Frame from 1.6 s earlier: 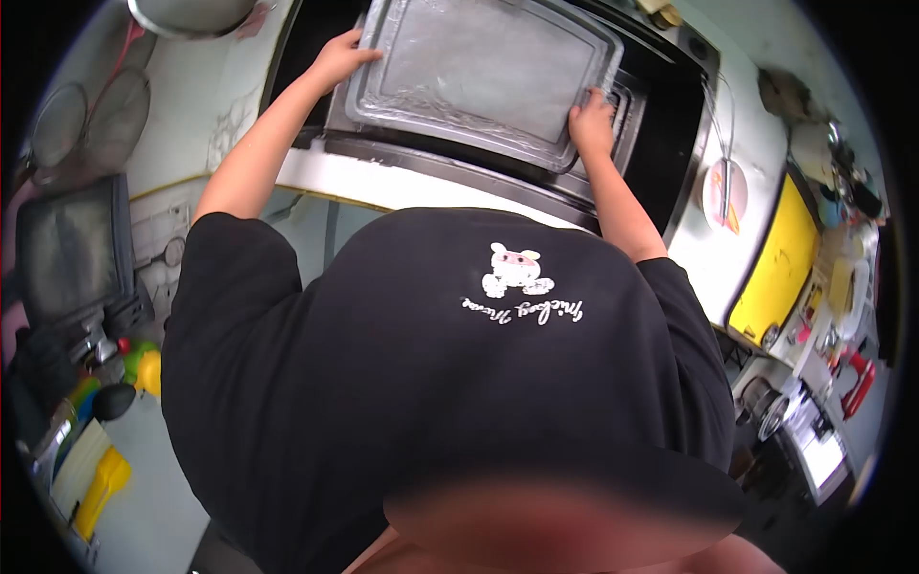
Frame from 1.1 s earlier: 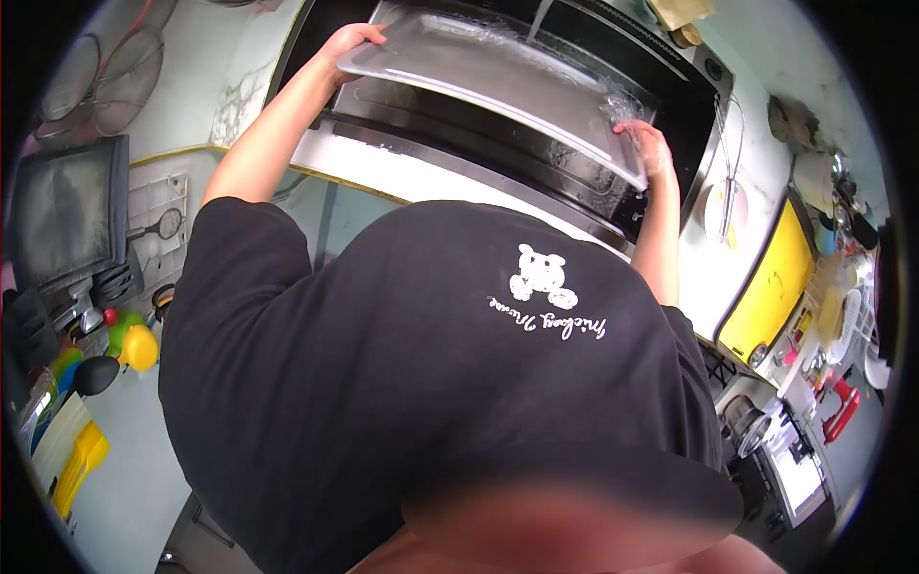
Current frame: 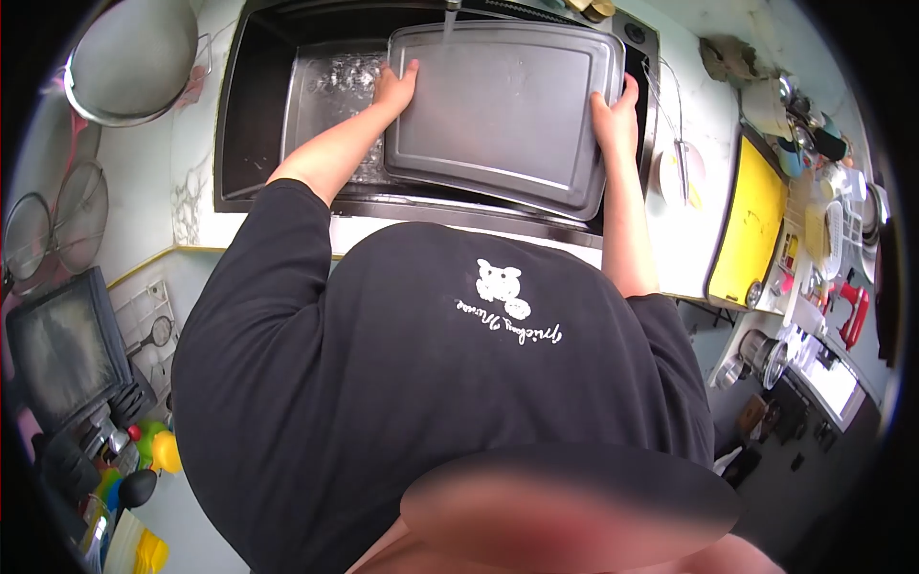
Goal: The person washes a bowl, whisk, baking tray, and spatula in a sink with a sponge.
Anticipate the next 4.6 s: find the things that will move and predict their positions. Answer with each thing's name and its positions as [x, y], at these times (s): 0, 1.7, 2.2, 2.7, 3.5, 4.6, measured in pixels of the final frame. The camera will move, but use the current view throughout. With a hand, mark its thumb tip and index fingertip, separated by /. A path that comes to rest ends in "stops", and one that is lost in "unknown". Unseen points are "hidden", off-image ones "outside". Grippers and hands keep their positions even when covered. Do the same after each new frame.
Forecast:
gray metal baking tray: [503, 115] hidden [808, 251] [810, 236] stops
metal wire whisk: [676, 132] [676, 132] [676, 132] [674, 132] [569, 58] [450, 52]

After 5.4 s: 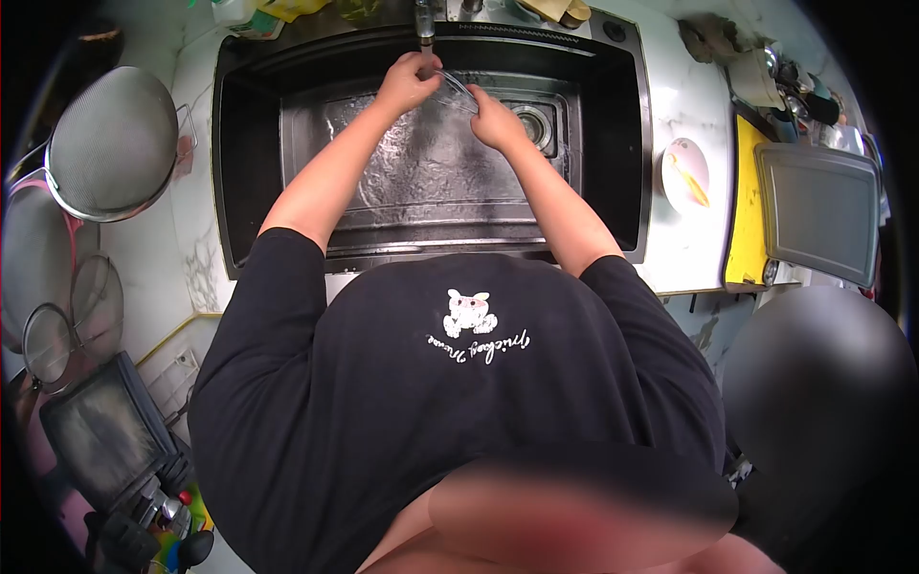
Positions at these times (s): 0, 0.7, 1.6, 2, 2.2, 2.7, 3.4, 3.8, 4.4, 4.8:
metal wire whisk: [454, 82] [405, 62] [427, 79] [376, 72] [393, 72] [393, 70] [460, 78] [409, 70] [460, 84] [477, 127]
left hand: [434, 69]/[434, 63] [384, 49]/[373, 38] [410, 56]/[402, 63] [362, 58]/[347, 64] [384, 55]/[363, 59] [386, 54]/[371, 57] [447, 51]/[443, 55] [416, 63]/[411, 55] [429, 55]/[423, 49] [467, 136]/[479, 107]
right hand: [481, 116]/[471, 89] [425, 83]/[422, 59] [439, 91]/[435, 69] [425, 91]/[429, 78] [434, 90]/[434, 76] [418, 92]/[422, 76] [469, 118]/[474, 112] [427, 89]/[431, 70] [478, 109]/[477, 95] [501, 139]/[489, 129]

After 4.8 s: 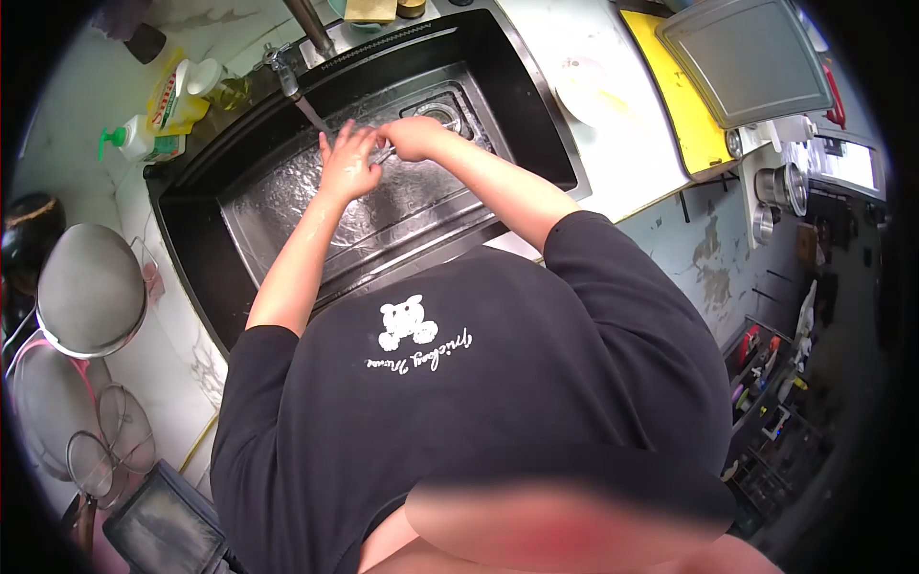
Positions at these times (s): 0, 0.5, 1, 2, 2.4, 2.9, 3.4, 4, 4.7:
metal wire whisk: [376, 146] [351, 135] [304, 136] [316, 182] [277, 200] [181, 313] outside outside hidden
small orange spatula: [610, 100] hidden hidden [573, 68] hidden hidden hidden hidden [316, 133]
left hand: [370, 158]/[369, 129] [338, 159]/[334, 147] [288, 171]/[276, 164] [317, 220]/[311, 212] [292, 228]/[285, 221] [218, 380]/[203, 378] unknown
right hand: [400, 146]/[388, 143] [366, 128]/[358, 124] [322, 122]/[315, 113] [581, 67]/[573, 56] [336, 95]/[336, 91] [309, 124]/[306, 126] [313, 113]/[312, 108] [306, 118]/[306, 123] [308, 119]/[311, 123]

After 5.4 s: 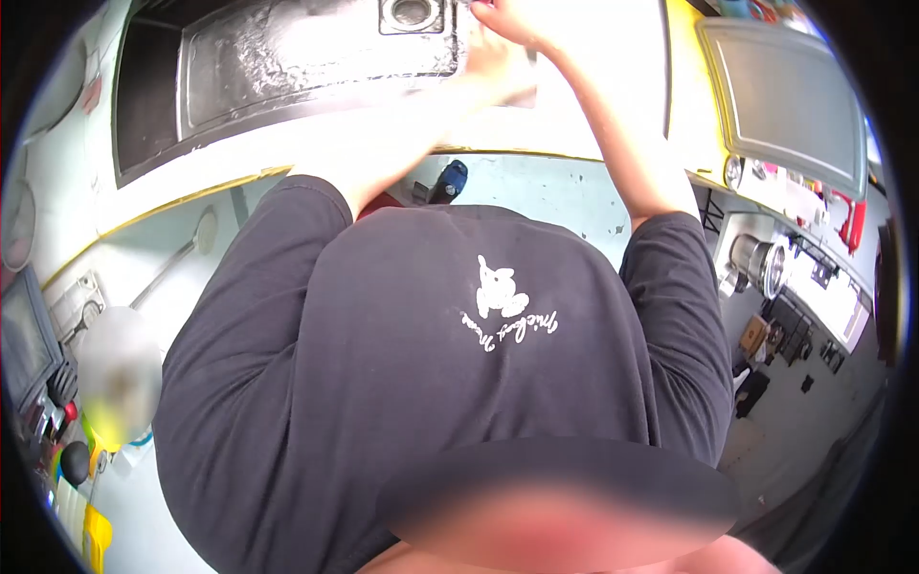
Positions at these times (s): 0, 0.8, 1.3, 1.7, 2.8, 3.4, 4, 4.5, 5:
small orange spatula: hidden hidden [342, 1] outside outside outside outside outside outside
left hand: [541, 71]/[495, 8] outside [268, 53]/[269, 39] [106, 159]/[98, 157] [160, 76]/[151, 56] [201, 19]/[200, 5] outside [132, 152]/[144, 145] [151, 159]/[161, 151]
right hand: outside [626, 124]/[633, 118] [345, 1]/outside outside outside outside outside outside outside

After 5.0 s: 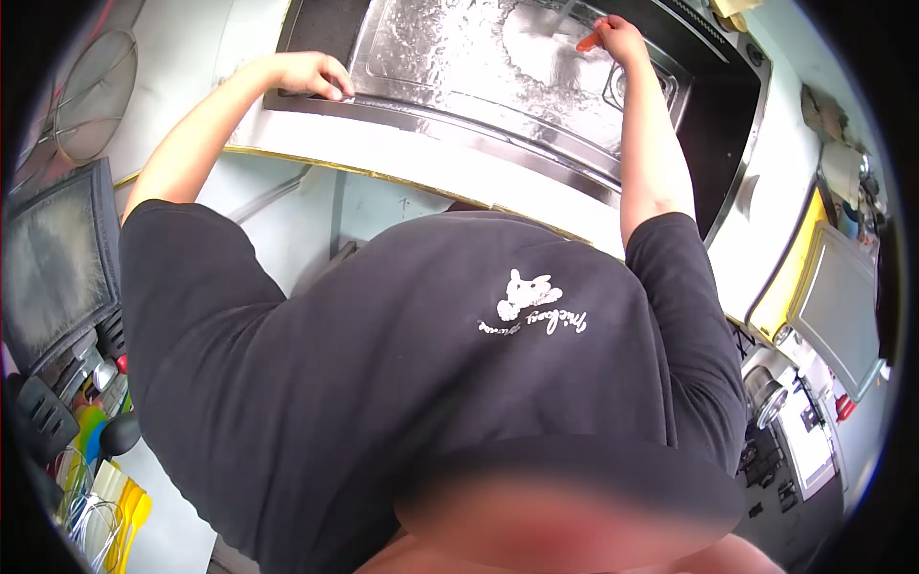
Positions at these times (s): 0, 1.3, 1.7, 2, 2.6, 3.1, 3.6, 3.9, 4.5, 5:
small white bowl: [765, 201] [765, 201] [765, 201] [765, 201] [729, 118] outside outside outside outside [556, 1]
small orange spatula: [590, 40] [624, 26] outside outside [469, 24] [168, 325] [111, 381] [113, 372] stops
left hand: [337, 99]/[350, 95] [600, 14]/[594, 36] outside outside [453, 44]/[450, 39] [194, 336]/[190, 321] [114, 387]/[109, 377] [117, 376]/[114, 371] [219, 258]/[212, 259] outside/[523, 15]
right hand: [600, 25]/[597, 26] [628, 23]/[625, 22] [601, 10]/[621, 3] [743, 187]/[771, 172] [722, 154]/[721, 138] outside outside outside outside [577, 16]/[573, 4]

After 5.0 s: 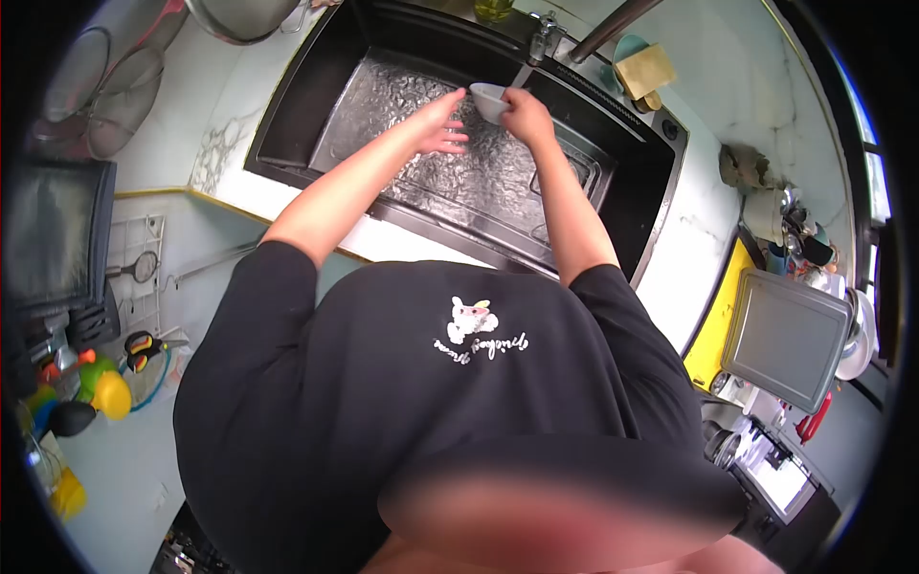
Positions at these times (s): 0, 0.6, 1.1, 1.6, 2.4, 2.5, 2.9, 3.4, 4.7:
small white bowl: [491, 102] [495, 96] [506, 112] [505, 113] [511, 97] [511, 95] [513, 77] [508, 109] [499, 88]
left hand: [461, 97]/[463, 114] [477, 76]/[482, 77] [479, 88]/[499, 96] [488, 104]/[497, 109] [496, 97]/[503, 88] [496, 94]/[500, 84] [486, 72]/[508, 49] [493, 106]/[493, 97] [479, 80]/[488, 55]
right hand: [507, 115]/[506, 104] [505, 141]/[498, 120] [532, 92]/[535, 96] [525, 135]/[521, 131] [627, 185]/[661, 167] [570, 163]/[597, 136] [487, 119]/[491, 116] [665, 210]/[667, 195] [498, 135]/[498, 128]

